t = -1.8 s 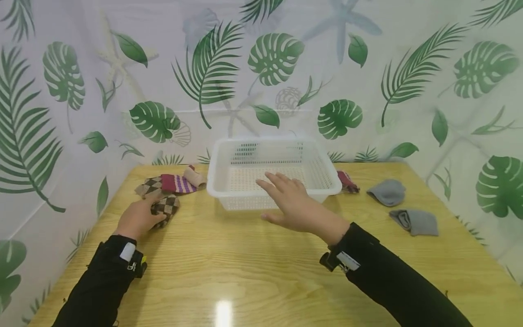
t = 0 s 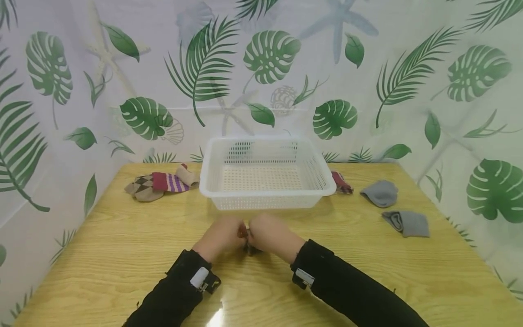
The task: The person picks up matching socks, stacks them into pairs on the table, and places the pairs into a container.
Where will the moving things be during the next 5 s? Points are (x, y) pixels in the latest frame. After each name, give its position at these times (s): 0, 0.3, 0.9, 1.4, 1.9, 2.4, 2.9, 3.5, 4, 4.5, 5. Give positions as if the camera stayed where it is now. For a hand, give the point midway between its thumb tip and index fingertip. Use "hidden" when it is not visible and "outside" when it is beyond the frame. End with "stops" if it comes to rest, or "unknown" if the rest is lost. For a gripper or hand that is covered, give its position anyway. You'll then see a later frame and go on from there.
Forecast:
brown argyle sock: (249, 240) (249, 240) (254, 234) (280, 234) (273, 239) (274, 236) (277, 236) (267, 239) (274, 236) (266, 227) (262, 238)
left hand: (254, 232) (255, 231) (253, 212) (258, 239) (238, 230) (246, 232) (247, 244) (277, 218) (270, 220) (246, 194) (223, 212)
right hand: (263, 230) (262, 230) (268, 193) (303, 189) (330, 223) (319, 217) (329, 212) (286, 227) (289, 213) (300, 225) (317, 222)

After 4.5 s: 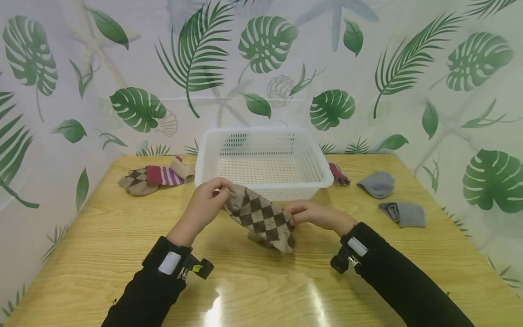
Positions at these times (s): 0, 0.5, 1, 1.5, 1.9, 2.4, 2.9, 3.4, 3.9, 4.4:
brown argyle sock: (263, 221) (260, 233) (260, 235) (256, 233) (255, 231) stops
brown argyle sock: (136, 182) (136, 182) (136, 182) (136, 182) (136, 182) (136, 182) (136, 182) (141, 180) (137, 186) (150, 215)
left hand: (242, 188) (219, 206) (215, 212) (238, 231) (235, 225) (233, 221) (172, 188) (156, 180) (159, 189) (168, 218)
right hand: (298, 218) (314, 215) (313, 207) (297, 230) (296, 230) (298, 230) (302, 225) (307, 224) stops

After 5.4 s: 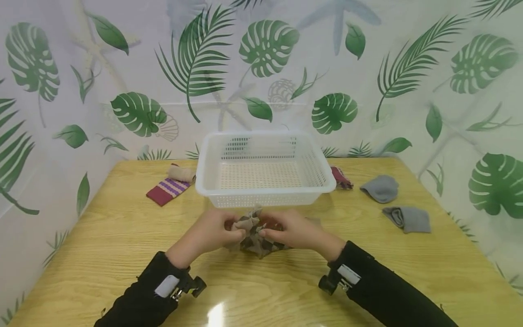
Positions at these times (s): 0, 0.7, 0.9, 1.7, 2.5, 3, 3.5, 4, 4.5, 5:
brown argyle sock: (252, 227) (263, 220) (264, 226) (262, 233) (263, 233) (264, 215) (261, 232) stops
left hand: (249, 228) (235, 218) (231, 222) (214, 214) (221, 225) (215, 213) (223, 216) (221, 221) stops
right hand: (268, 222) (304, 212) (308, 216) (312, 240) (325, 242) (330, 208) (323, 210) (318, 216) (321, 218) (322, 221)

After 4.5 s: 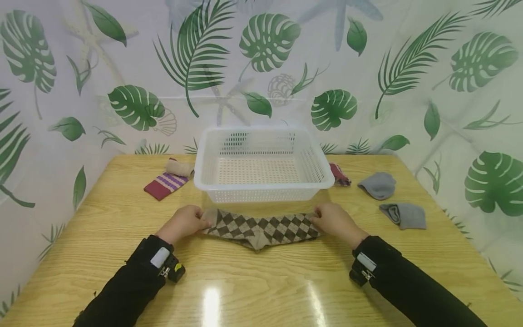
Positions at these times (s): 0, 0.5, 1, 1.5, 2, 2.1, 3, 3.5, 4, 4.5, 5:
brown argyle sock: (256, 243) (256, 243) (257, 242) (258, 240) (256, 235) (256, 233) (266, 170) (266, 173) (263, 176) (262, 180) (259, 179)
brown argyle sock: (259, 229) (259, 229) (259, 229) (259, 228) (257, 222) (257, 220) (265, 159) (266, 162) (264, 168) (263, 175) (260, 175)
left hand: (221, 219) (219, 218) (220, 217) (221, 217) (215, 216) (211, 215) (215, 156) (236, 138) (240, 150) (240, 160) (235, 148)
right hand: (319, 214) (320, 217) (320, 218) (317, 213) (320, 207) (322, 205) (339, 151) (312, 142) (302, 149) (304, 159) (304, 169)

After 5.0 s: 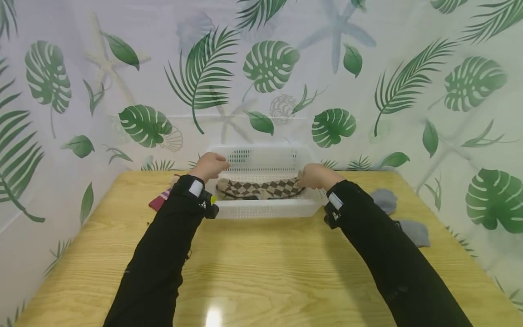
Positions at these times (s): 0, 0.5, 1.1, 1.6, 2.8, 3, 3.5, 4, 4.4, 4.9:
beige sock with purple stripes and maroon cuff: (163, 197) (178, 194) (180, 197) (209, 229) (251, 243) (247, 244) (256, 243) (261, 246) (261, 250) (264, 251)
left hand: (238, 163) (190, 189) (193, 213) (244, 256) (246, 242) (235, 241) (238, 236) (242, 251) (235, 239) (222, 238)
right hand: (304, 183) (308, 188) (291, 230) (286, 247) (270, 256) (288, 256) (306, 253) (314, 249) (311, 237) (317, 231)

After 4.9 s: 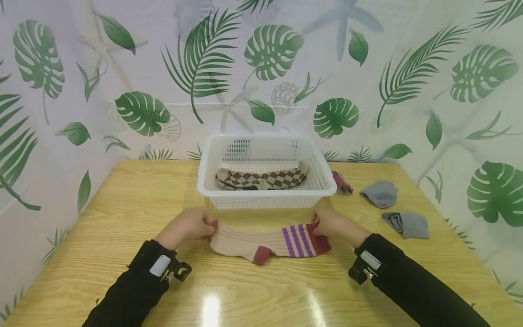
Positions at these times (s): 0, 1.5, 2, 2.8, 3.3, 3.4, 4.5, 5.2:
beige sock with purple stripes and maroon cuff: (266, 243) (262, 222) (265, 170) (266, 176) stops
left hand: (222, 229) (211, 214) (212, 166) (234, 163) (234, 168) (236, 169) (239, 169) (238, 174)
right hand: (317, 223) (330, 208) (334, 161) (311, 156) (304, 168) (303, 171) stops

